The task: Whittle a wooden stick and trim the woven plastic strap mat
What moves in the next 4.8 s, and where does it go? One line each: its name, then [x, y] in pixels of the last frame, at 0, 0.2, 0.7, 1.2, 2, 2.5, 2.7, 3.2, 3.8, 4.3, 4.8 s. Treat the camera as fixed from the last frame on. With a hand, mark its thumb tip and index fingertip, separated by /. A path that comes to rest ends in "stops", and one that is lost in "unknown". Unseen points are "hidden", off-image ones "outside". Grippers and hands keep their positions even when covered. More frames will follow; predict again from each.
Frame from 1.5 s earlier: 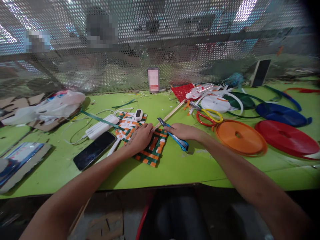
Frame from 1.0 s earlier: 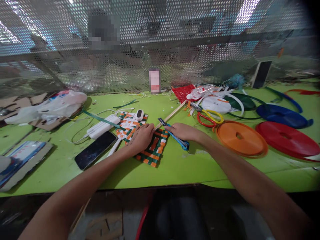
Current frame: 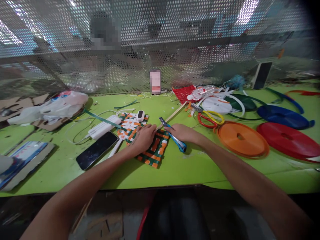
blue-handled knife: [172, 134] [176, 135] [171, 134] [174, 135] [172, 134] [173, 133] [175, 119] [168, 127] [169, 127] [169, 127] [170, 125]
right hand: [162, 127]/[172, 136] [165, 130]/[177, 138] [162, 126]/[171, 135] [163, 129]/[174, 137] [163, 128]/[172, 137] [165, 126]/[174, 134] [171, 118]/[175, 122] [171, 130]/[172, 127] [178, 127]/[173, 127] [178, 127]/[172, 126] [180, 125]/[173, 123]

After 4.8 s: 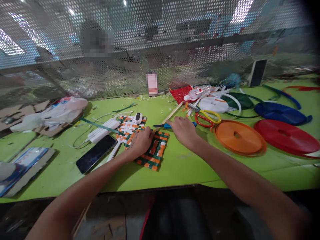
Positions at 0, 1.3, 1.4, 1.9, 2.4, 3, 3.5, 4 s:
blue-handled knife: [167, 126] [196, 92] [198, 90] [181, 122] [183, 116] [185, 110] [182, 122] [178, 123]
flat wooden stick: [166, 120] [148, 112] [149, 114] [153, 120] [151, 120] [154, 123] [155, 126] [156, 126]
left hand: [152, 132]/[150, 136] [143, 120]/[142, 125] [145, 122]/[143, 126] [150, 125]/[147, 129] [150, 124]/[146, 128] [151, 126]/[150, 130] [153, 128]/[150, 132] [153, 130]/[151, 130]
right hand: [177, 126]/[170, 124] [186, 96]/[189, 98] [187, 94]/[187, 100] [176, 128]/[177, 124] unknown

